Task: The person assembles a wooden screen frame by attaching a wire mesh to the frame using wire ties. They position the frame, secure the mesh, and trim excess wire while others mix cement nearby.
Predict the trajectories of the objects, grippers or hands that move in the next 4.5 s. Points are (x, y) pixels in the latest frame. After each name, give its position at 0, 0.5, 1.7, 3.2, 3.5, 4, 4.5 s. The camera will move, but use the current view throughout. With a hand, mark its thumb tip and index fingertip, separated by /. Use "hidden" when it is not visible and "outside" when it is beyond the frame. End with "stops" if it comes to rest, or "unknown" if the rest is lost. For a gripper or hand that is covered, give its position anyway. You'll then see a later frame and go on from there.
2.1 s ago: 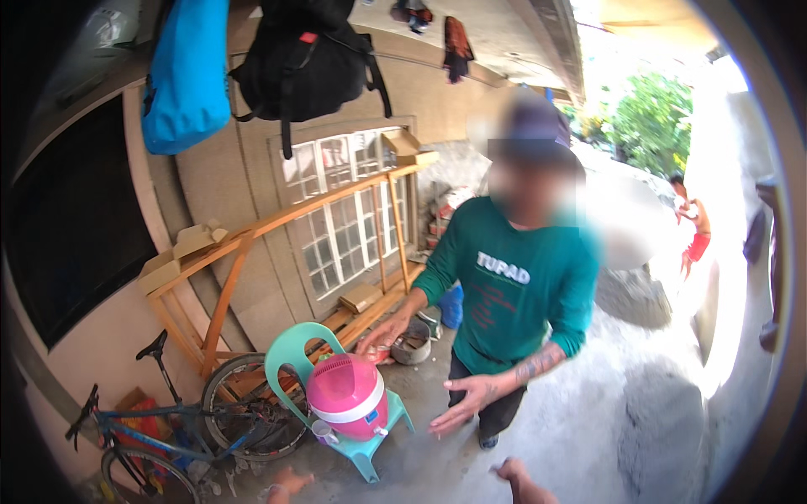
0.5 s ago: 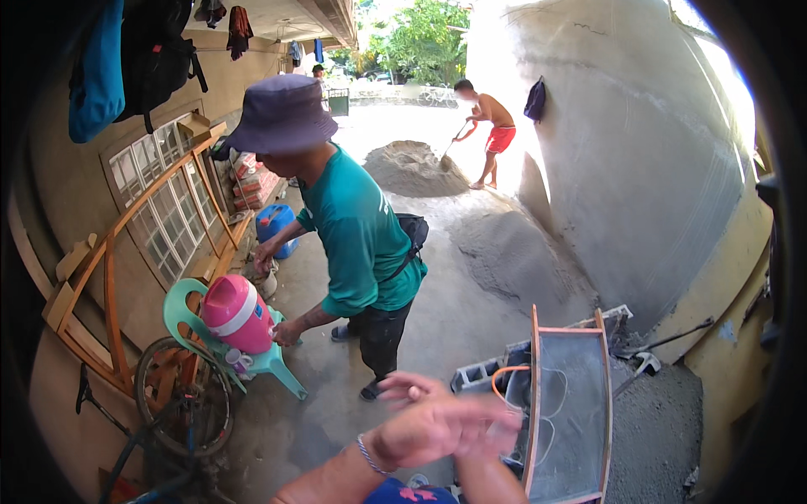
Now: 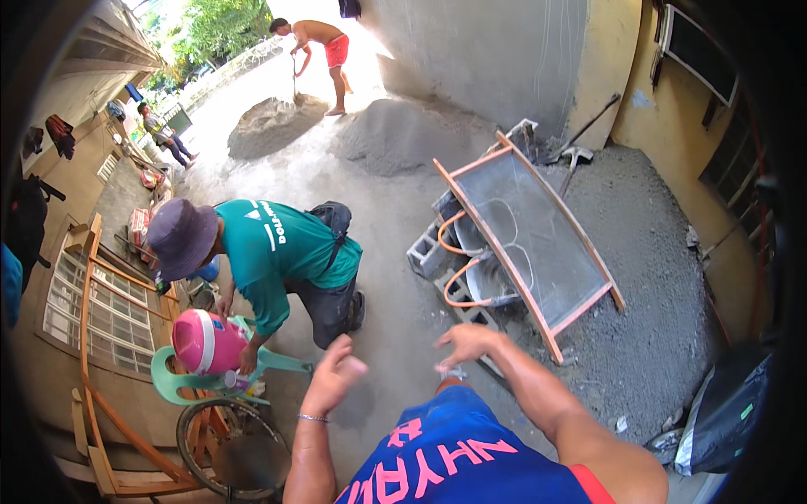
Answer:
wooden sieve frame with mesh screen: (530, 236) (530, 236) (530, 236) (530, 236) (525, 234) (530, 225) (541, 210)
left hand: (318, 357)/(337, 336) (317, 438)/(322, 439) (339, 424)/(337, 430) (472, 230)/(464, 242) (485, 234)/(475, 242) (492, 224)/(490, 227) (508, 194)/(501, 196)
right hand: (442, 368)/(438, 343) (493, 336)/(487, 345) (505, 379)/(513, 391) (498, 371)/(503, 381) (478, 412)/(484, 421) (503, 385)/(523, 389) (545, 326)/(560, 327)

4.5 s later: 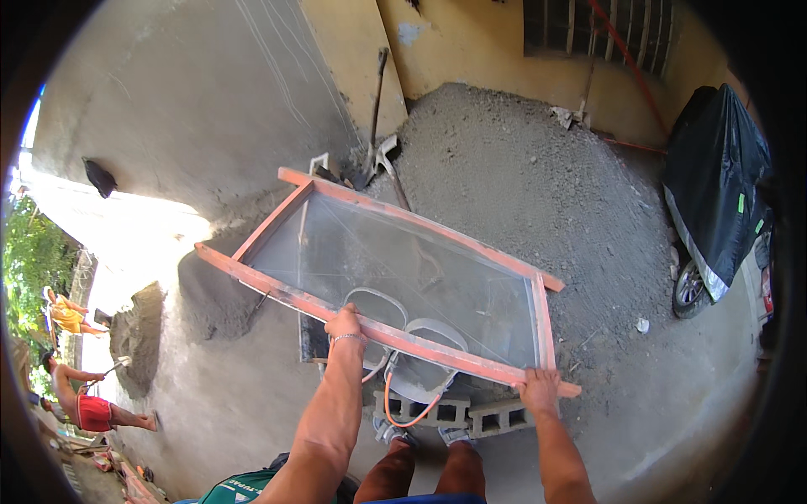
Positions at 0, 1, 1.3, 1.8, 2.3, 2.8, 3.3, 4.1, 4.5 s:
wooden sieve frame with mesh screen: (403, 275) (364, 167) (362, 249) (309, 286) (253, 307) (190, 288) (186, 288) (176, 267) (163, 236)
left hand: (354, 306)/(349, 310) (159, 204)/(135, 169) (219, 242)/(200, 173) (156, 294)/(162, 230) (163, 312)/(160, 279) (203, 357)/(232, 366) (183, 356)/(193, 357) (156, 313)/(162, 309) (130, 276)/(136, 272)
right hand: (514, 386)/(529, 370) (501, 199)/(485, 202) (459, 306)/(441, 310) (309, 451)/(292, 418) (154, 275)/(138, 256) (98, 258)/(89, 234) (131, 223)/(131, 211) (167, 224)/(173, 216) (157, 225)/(164, 217)

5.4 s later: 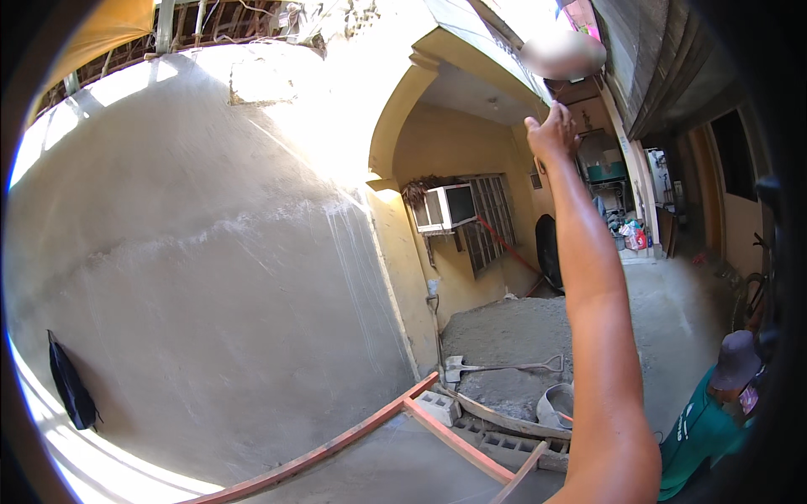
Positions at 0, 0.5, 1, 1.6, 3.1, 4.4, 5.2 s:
wooden sieve frame with mesh screen: (362, 469) (386, 462) outside outside outside outside (380, 496)
thin tie wire: hidden hidden hidden (581, 400) (466, 488) (481, 498) (476, 499)
right hand: (530, 119)/(556, 102) (532, 101)/(553, 83) (518, 192)/(517, 190) (563, 443)/(558, 448) (451, 455)/(455, 466) (471, 468)/(477, 474) (462, 473)/(470, 477)

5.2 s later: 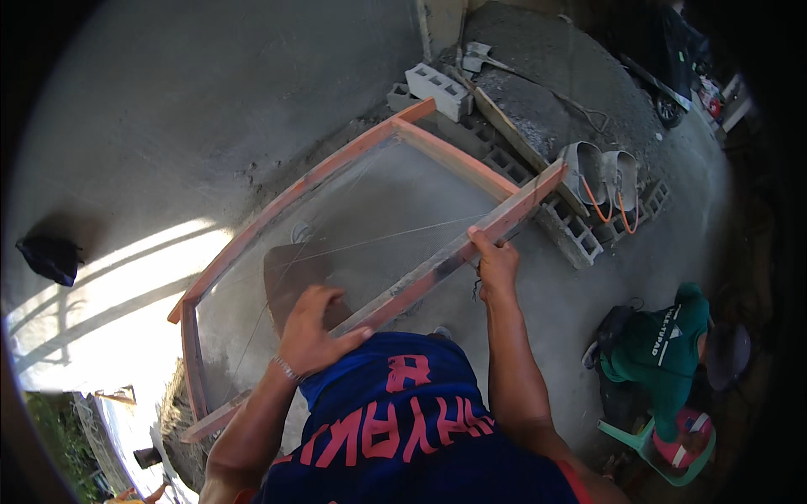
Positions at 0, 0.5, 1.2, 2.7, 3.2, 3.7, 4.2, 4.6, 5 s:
wooden sieve frame with mesh screen: (347, 252) (371, 247) (376, 234) (390, 232) (389, 225) (382, 222) (385, 221) (397, 218) (397, 217)
thin tie wire: (478, 280) (493, 294) (556, 351) (412, 199) (431, 190) (446, 190) (446, 192) (424, 189) (426, 190)
left hand: (364, 333)/(339, 297) (425, 276)/(415, 266) (422, 262)/(412, 254) (442, 257)/(437, 249) (461, 233)/(438, 234) (470, 238)/(449, 236) (470, 243)/(448, 240) (464, 243)/(438, 242) (463, 243)/(439, 239)
right hand: (473, 231)/(478, 235) (478, 287)/(483, 279) (653, 497)/(686, 433) (463, 265)/(465, 249) (449, 280)/(460, 263) (448, 311)/(452, 274) (511, 228)/(509, 237) (489, 255)/(487, 260) (489, 261)/(500, 258)

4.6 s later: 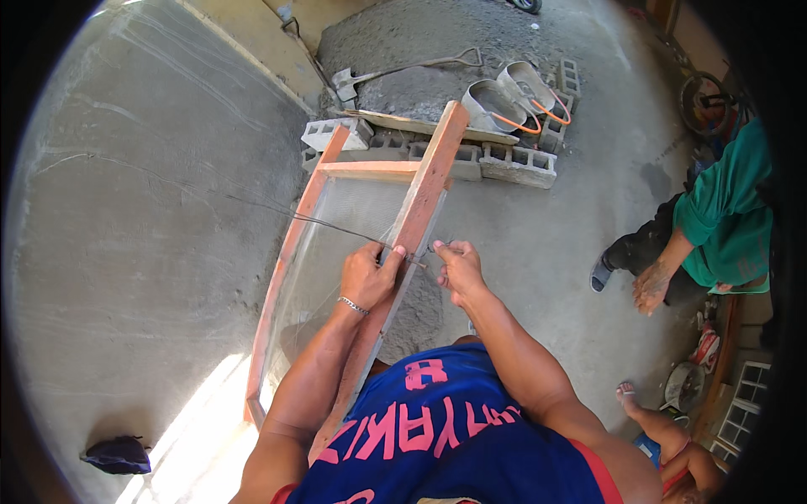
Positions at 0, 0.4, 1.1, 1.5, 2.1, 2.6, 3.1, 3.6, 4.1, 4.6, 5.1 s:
thin tie wire: (347, 231) (347, 231) (353, 216) (350, 221) (344, 216) (343, 218) (348, 218) (348, 216) (348, 215) (352, 218) (355, 210)
left hand: (400, 249)/(383, 262) (399, 250)/(384, 260) (407, 240)/(391, 249) (403, 242)/(387, 253) (396, 234)/(383, 247) (396, 234)/(384, 247) (398, 237)/(386, 248) (400, 239)/(387, 250) (403, 240)/(387, 251) (402, 239)/(388, 250) (405, 236)/(394, 247)
right hand: (436, 242)/(441, 246) (437, 246)/(446, 237) (406, 298)/(402, 286) (457, 224)/(455, 234) (436, 307)/(437, 299) (432, 277)/(418, 248) (417, 266)/(422, 246) (415, 257)/(431, 251) (439, 255)/(448, 247) (428, 253)/(428, 246) (435, 272)/(428, 261)

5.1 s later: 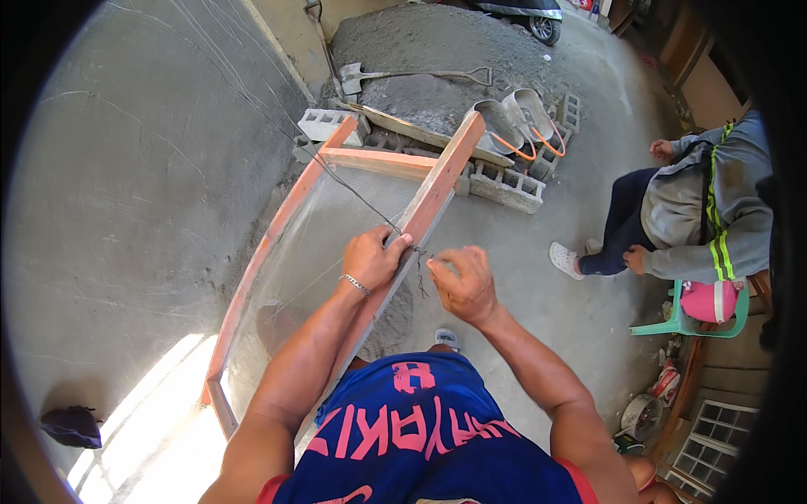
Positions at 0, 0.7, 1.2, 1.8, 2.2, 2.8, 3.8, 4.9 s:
wooden sieve frame with mesh screen: (318, 258) (318, 261) (319, 257) (330, 259) (314, 274) (291, 322) (271, 322) (238, 396)
thin tie wire: (363, 202) (364, 198) (374, 204) (371, 208) (394, 209) (402, 155) hidden hidden
left hand: (409, 236)/(393, 246) (410, 236)/(393, 247) (415, 239)/(397, 250) (411, 241)/(393, 247) (415, 237)/(397, 245) (225, 355)/(217, 368) (258, 459)/(250, 461) (266, 463)/(265, 459)
right hand: (435, 275)/(429, 264) (417, 249)/(426, 249) (439, 231)/(435, 244) (426, 260)/(438, 238) (423, 245)/(423, 264) (432, 203)/(426, 209) (429, 208)/(424, 213) (215, 428)/(218, 418)

